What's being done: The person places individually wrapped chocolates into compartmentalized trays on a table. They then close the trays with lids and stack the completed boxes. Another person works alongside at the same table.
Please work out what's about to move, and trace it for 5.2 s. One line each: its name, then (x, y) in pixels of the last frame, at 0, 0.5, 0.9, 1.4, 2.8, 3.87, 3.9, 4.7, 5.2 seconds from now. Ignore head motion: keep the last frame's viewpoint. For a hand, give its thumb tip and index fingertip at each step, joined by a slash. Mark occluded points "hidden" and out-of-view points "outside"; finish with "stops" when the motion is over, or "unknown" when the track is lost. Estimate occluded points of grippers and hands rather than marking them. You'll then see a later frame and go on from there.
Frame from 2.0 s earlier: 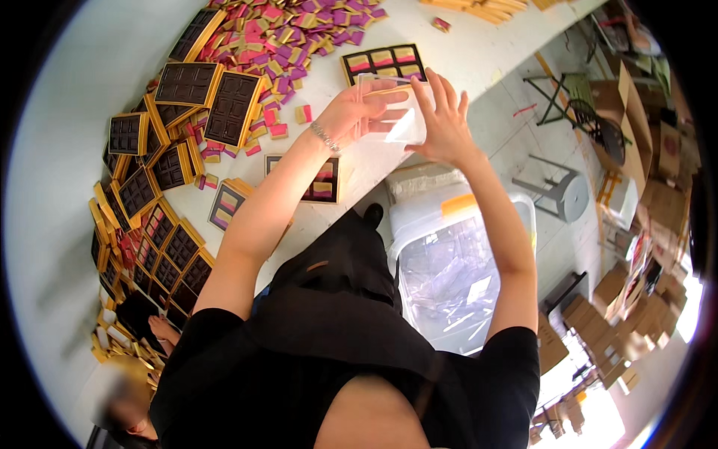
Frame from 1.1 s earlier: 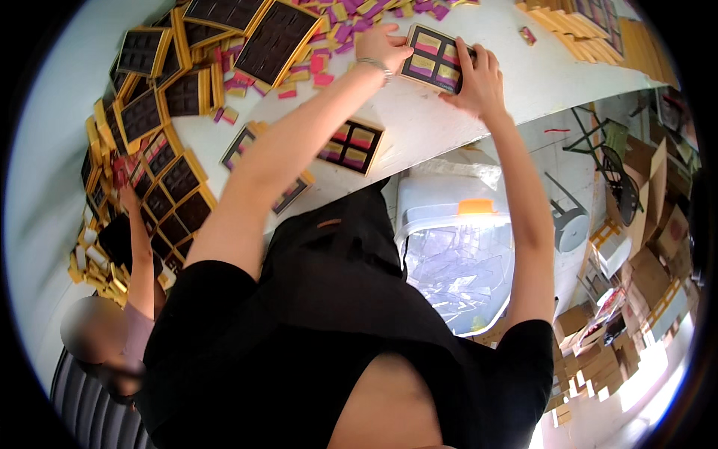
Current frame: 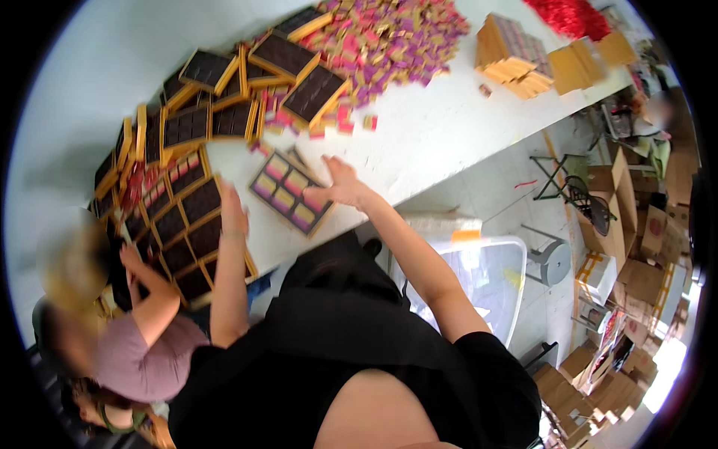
clear plastic lid: (292, 192) (284, 190) (336, 156) (568, 46) (538, 40) hidden hidden hidden hidden
filled chocolate box: (292, 192) (285, 191) (335, 157) (575, 43) (541, 36) hidden hidden hidden hidden
filled chocolate box: (305, 171) (277, 159) (463, 69) (560, 48) (543, 18) hidden hidden hidden hidden
stack of gold chocolate boxes: (503, 51) (503, 51) (503, 51) (503, 51) (505, 27) outside outside outside outside
stack of gold chocolate boxes: (531, 65) (531, 65) (531, 65) (531, 65) (527, 46) outside outside outside outside
left hand: (228, 186)/(235, 179) (240, 192)/(268, 175) (278, 147)/(311, 131) (546, 9)/(560, 33) (471, 29)/(479, 34) outside outside (494, 5)/(493, 12) (585, 59)/(555, 54)
right hand: (299, 200)/(317, 160) (294, 162)/(298, 157) (363, 121)/(349, 111) (593, 37)/(570, 35) (547, 51)/(532, 42) (525, 3)/(514, 5) (524, 4)/(512, 5) (545, 2)/(549, 0) (597, 72)/(584, 74)

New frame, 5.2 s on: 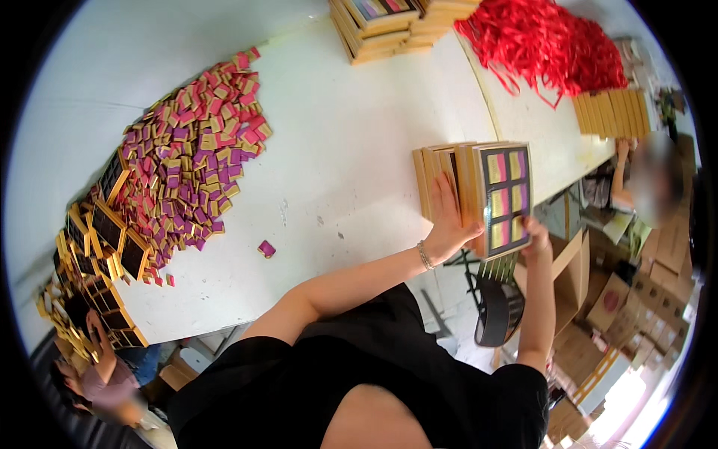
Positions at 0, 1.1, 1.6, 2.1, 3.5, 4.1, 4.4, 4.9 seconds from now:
stack of gold chocolate boxes: (496, 199) outside outside hidden outside stops
short stack of chocolate boxes: (429, 180) (429, 180) (429, 180) (429, 180) outside outside outside outside
left hand: (478, 227)/(440, 177) outside outside (375, 32)/(360, 36) outside unknown
right hand: (525, 220)/(506, 203) outside outside (519, 5)/outside outside unknown

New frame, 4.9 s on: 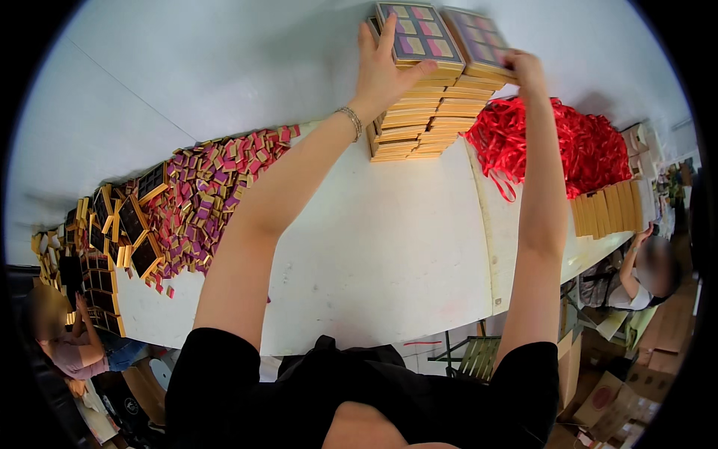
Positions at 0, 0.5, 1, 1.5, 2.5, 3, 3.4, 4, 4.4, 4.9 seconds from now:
stack of gold chocolate boxes: (395, 135) (387, 135) (411, 119) (399, 114) stops
stack of gold chocolate boxes: (417, 90) (417, 90) (436, 79) (445, 54) hidden hidden hidden hidden hidden hidden
short stack of chocolate boxes: (477, 45) (480, 66) hidden hidden hidden hidden hidden hidden hidden hidden
gold box with dark tray: (145, 255) (145, 255) (145, 255) (145, 255) (136, 262) (183, 335) (190, 316) (205, 302) (200, 308) (211, 303)
gold box with dark tray: (131, 219) (131, 219) (131, 219) (131, 219) (123, 217) (213, 347) (229, 312) (243, 284) (245, 293) (245, 293)
purple and gold wrapped chocolate: (260, 299) (260, 299) (260, 299) (260, 299) (260, 299) (260, 299) (257, 280) (254, 251) (258, 248) (337, 224)
left hand: (424, 60)/(380, 21) (353, 58)/(373, 65) (371, 105)/(393, 109) (327, 192)/(321, 185) (159, 273)/(141, 241) (201, 350)/(190, 318) (221, 331)/(213, 297) (248, 310)/(240, 285) (240, 322)/(234, 299) (250, 315)/(242, 291)
right hand: (495, 46)/(489, 49) (526, 88)/(499, 77) (472, 124)/(458, 120) (467, 168)/(457, 173) (133, 231)/(134, 198) (246, 354)/(219, 334) (262, 314)/(249, 293) (263, 283)/(257, 260) (264, 255)/(267, 244) (338, 230)/(341, 225)

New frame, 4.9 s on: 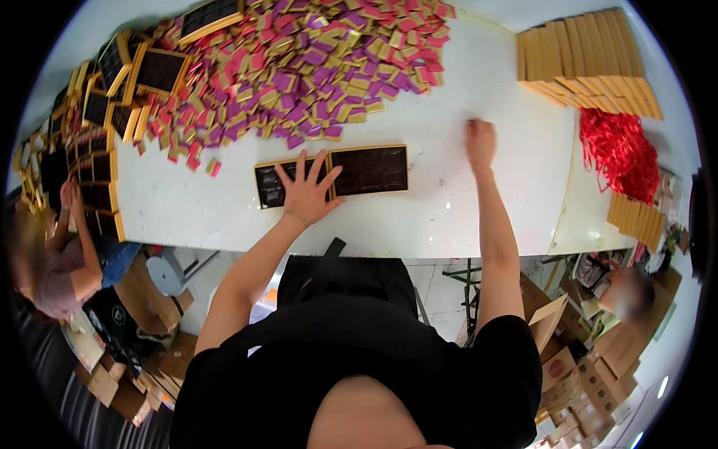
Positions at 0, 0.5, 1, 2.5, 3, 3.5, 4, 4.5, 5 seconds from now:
gold box with dark tray: (292, 182) (288, 182) (287, 182) (332, 160) stops
gold box with dark tray: (160, 71) (160, 71) (160, 71) (184, 197) (225, 192) (250, 168) (260, 162) stops
gold box with dark tray: (211, 17) (211, 17) (211, 17) hidden (390, 219) (416, 184) stops
gold box with dark tray: (114, 62) (114, 62) hidden hidden hidden hidden (111, 70) (219, 180) (272, 213)
gold box with dark tray: hidden hidden hidden hidden hidden hidden hidden (270, 198) (347, 211)
purple and gold wrapped chocolate: (471, 122) (527, 127) (527, 144) (529, 137) stops
left hand: (339, 201)/(336, 169) (327, 202)/(323, 172) (330, 199)/(329, 168) (187, 186)/(194, 166) (272, 213)/(269, 179) (306, 180)/(304, 146) (135, 89)/(122, 72) (207, 225)/(204, 224) (260, 241)/(267, 218)
right hand: (464, 128)/(467, 125) (522, 130)/(525, 127) (524, 142)/(527, 146) (209, 58)/(198, 13) (385, 247)/(382, 203) (408, 211)/(409, 165) (209, 114)/(227, 70) (269, 176)/(269, 149) (348, 227)/(353, 200)

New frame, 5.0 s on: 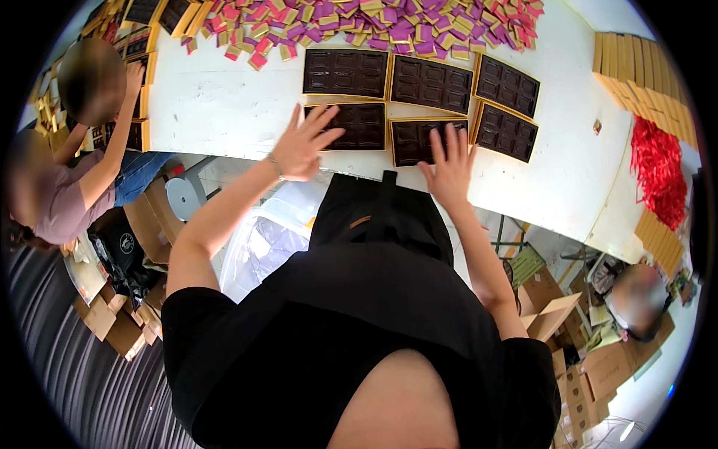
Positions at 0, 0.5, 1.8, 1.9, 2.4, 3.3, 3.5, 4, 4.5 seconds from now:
gold box with dark tray: hidden hidden (318, 114) (342, 134) (429, 177) (435, 181) stops
gold box with dark tray: hidden hidden (466, 63) (497, 98) (494, 179) (503, 169) (510, 180) (508, 178) (504, 171)
gold box with dark tray: (177, 16) (177, 16) (177, 16) (177, 16) (177, 16) (177, 16) (166, 20) (205, 62) (358, 173)
left hand: (322, 157)/(338, 131) (274, 56)/(256, 38) (256, 110)/(269, 80) (295, 135)/(304, 101) (407, 155)/(387, 151) (268, 48)/(227, 59) (195, 11)/(152, 45) (210, 96)/(182, 74) (335, 188)/(348, 143)
right hand: (425, 158)/(439, 130) (419, 123)/(439, 92) (472, 21)/(463, 14) (552, 102)/(543, 89) (472, 182)/(491, 157) (460, 174)/(481, 145) (460, 188)/(489, 160) (454, 185)/(482, 158) (451, 173)/(476, 150)

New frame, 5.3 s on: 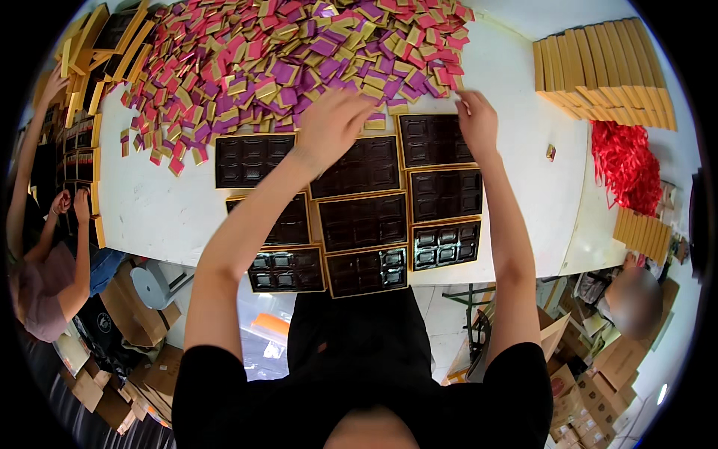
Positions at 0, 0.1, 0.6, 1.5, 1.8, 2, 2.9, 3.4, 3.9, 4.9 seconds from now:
pink and gold wrapped chocolate: hidden hidden (410, 107) (410, 123) stops
pink and gold wrapped chocolate: hidden hidden (452, 92) (434, 127) stops
pink and gold wrapped chocolate: hidden hidden hidden (446, 79) (454, 84) (464, 95) (456, 128) stops
pink and gold wrapped chocolate: hidden hidden hidden hidden hidden hidden (327, 135) (337, 156) (354, 154) (341, 158)
pink and gold wrapped chocolate: hidden hidden hidden hidden hidden hidden (441, 74) (379, 144) (368, 152) (364, 154)
pink and gold wrapped chocolate: hidden hidden hidden hidden hidden hidden hidden (432, 92) (432, 92) (444, 76)
left hand: (351, 128)/(353, 113) (412, 63)/(410, 53) (403, 115)/(404, 92) (423, 163)/(415, 121) (440, 71)/(440, 64) (442, 63)/(438, 60) (337, 139)/(325, 122) (336, 162)/(329, 148) (361, 192)/(352, 152) (382, 45)/(381, 39)
right hand: (458, 116)/(456, 106) (434, 78)/(431, 69) (463, 91)/(456, 82) (446, 104)/(453, 91) (452, 90)/(459, 82) (465, 109)/(464, 94) (450, 82)/(445, 68) (379, 151)/(378, 134) (374, 194)/(373, 153) (447, 86)/(447, 65)

